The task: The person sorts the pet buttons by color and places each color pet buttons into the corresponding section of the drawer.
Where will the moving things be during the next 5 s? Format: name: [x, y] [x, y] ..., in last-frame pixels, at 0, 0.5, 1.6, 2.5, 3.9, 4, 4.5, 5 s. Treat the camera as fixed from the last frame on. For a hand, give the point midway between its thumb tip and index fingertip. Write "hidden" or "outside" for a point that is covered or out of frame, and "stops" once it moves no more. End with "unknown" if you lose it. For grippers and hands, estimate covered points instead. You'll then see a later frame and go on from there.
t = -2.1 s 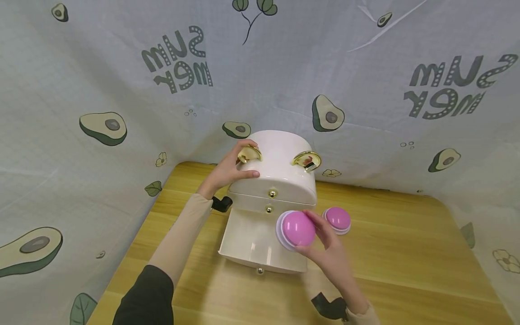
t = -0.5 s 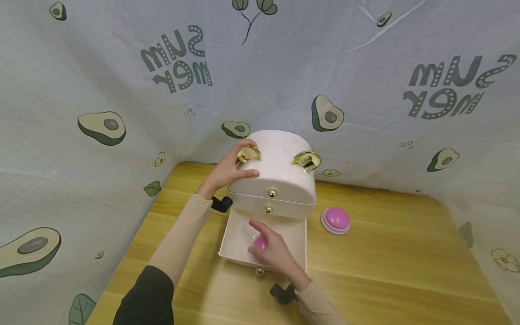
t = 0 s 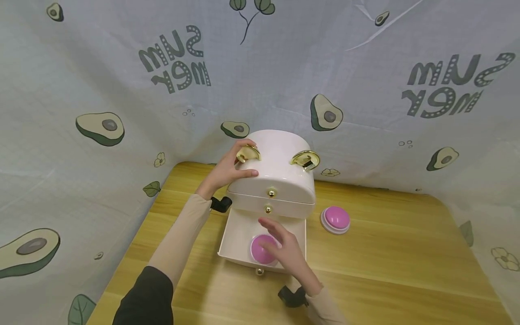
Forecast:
pink pet button with white base: [336, 219] [336, 219] [336, 219] [336, 219] [339, 215] [338, 216] [310, 232] [288, 234]
right hand: [269, 232] [307, 223] [352, 216] [350, 217] [354, 213] [353, 215] [323, 230] [298, 233]

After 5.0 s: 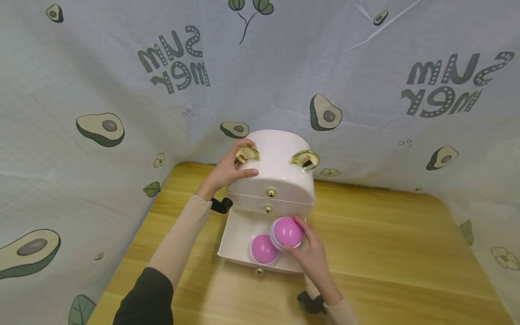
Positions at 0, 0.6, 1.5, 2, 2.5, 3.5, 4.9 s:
pink pet button with white base: [263, 249] [263, 249] [263, 249] [263, 249] [263, 249] [266, 231] hidden
pink pet button with white base: [287, 234] [260, 221] [260, 221] [260, 221] [260, 221] [262, 215] hidden
white drawer with gold knob: [262, 242] [262, 242] [262, 242] [262, 242] [263, 241] [266, 230] [267, 217]
right hand: [297, 233] [296, 233] [283, 257] [267, 289] [266, 283] [268, 256] [271, 224]

